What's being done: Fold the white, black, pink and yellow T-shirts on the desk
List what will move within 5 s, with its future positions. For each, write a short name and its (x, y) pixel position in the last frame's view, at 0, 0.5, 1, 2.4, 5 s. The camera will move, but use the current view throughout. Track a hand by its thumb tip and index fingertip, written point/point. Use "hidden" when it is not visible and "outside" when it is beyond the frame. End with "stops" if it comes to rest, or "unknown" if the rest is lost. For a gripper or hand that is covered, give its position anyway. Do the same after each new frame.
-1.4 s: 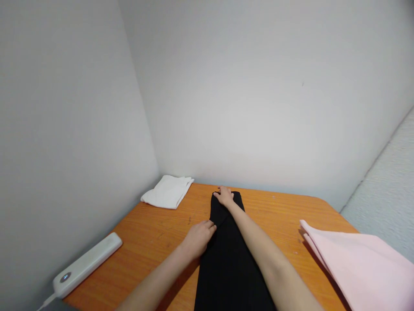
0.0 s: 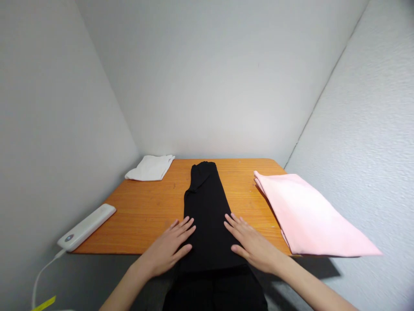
black T-shirt: (208, 216) (209, 220) (213, 228) (208, 225) hidden
left hand: (186, 246)/(197, 226) (176, 260)/(193, 247) unknown
right hand: (233, 249)/(225, 223) (253, 265)/(236, 254) (253, 235)/(250, 237) (220, 237)/(221, 213) unknown

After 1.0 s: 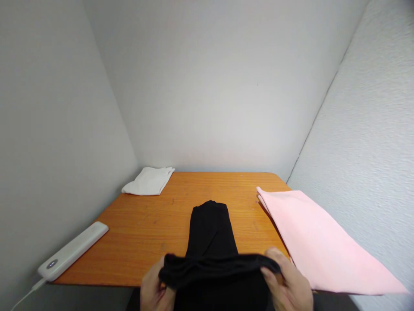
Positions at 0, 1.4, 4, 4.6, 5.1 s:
black T-shirt: (215, 255) (210, 247) hidden (316, 242) (316, 242)
white T-shirt: (149, 181) (149, 181) hidden (205, 232) (205, 250)
right hand: (261, 269)/(257, 270) (222, 266)/(223, 236) unknown

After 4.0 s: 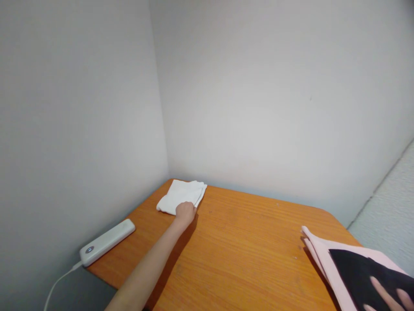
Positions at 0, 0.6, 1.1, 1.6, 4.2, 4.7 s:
white T-shirt: hidden (229, 273) (227, 303) (234, 298) (234, 267) (224, 243)

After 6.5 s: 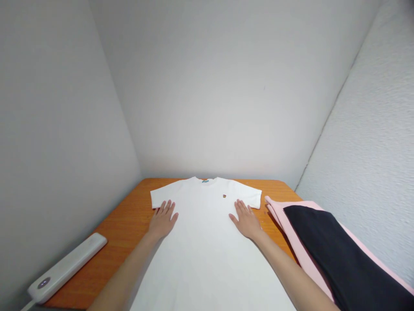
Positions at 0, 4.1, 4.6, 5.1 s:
white T-shirt: (207, 240) (190, 245) (189, 248) (214, 241)
right hand: (228, 215)/(234, 203) (158, 200)/(163, 197) (183, 195)/(185, 189) (219, 199)/(223, 190)

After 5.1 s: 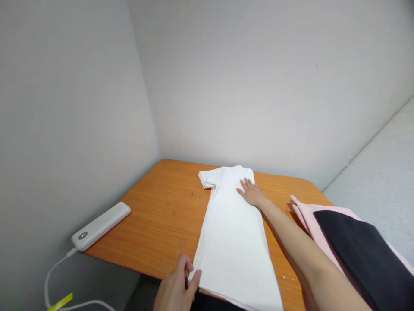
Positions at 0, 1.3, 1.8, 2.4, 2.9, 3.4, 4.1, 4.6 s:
white T-shirt: (233, 232) (242, 239) (244, 235) (237, 229) (230, 211) (232, 213) (237, 213) (234, 211)
right hand: (237, 189)/(241, 181) outside (268, 270)/(266, 272) (223, 188)/(228, 179) (221, 190)/(226, 180) (217, 189)/(228, 180) (231, 178)/(233, 183) (232, 185)/(233, 178)

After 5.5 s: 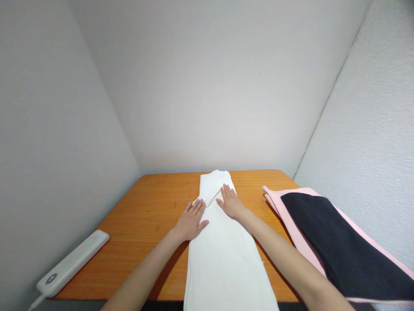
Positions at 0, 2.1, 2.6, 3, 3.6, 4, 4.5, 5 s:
white T-shirt: (221, 238) (230, 278) (223, 240) (228, 256) (228, 256) (228, 256) (252, 270) outside
left hand: (208, 220)/(206, 204) (180, 247)/(186, 248) (199, 205)/(197, 213) (202, 222)/(199, 213) (217, 255)/(211, 233) (219, 257)/(213, 247) (222, 224)/(215, 226) (323, 169)/(292, 165)
right hand: (217, 199)/(222, 188) (276, 258)/(268, 259) (239, 206)/(244, 211) (235, 224)/(240, 214) (227, 264)/(230, 236) (261, 257)/(265, 249) (275, 290)/(275, 281) outside

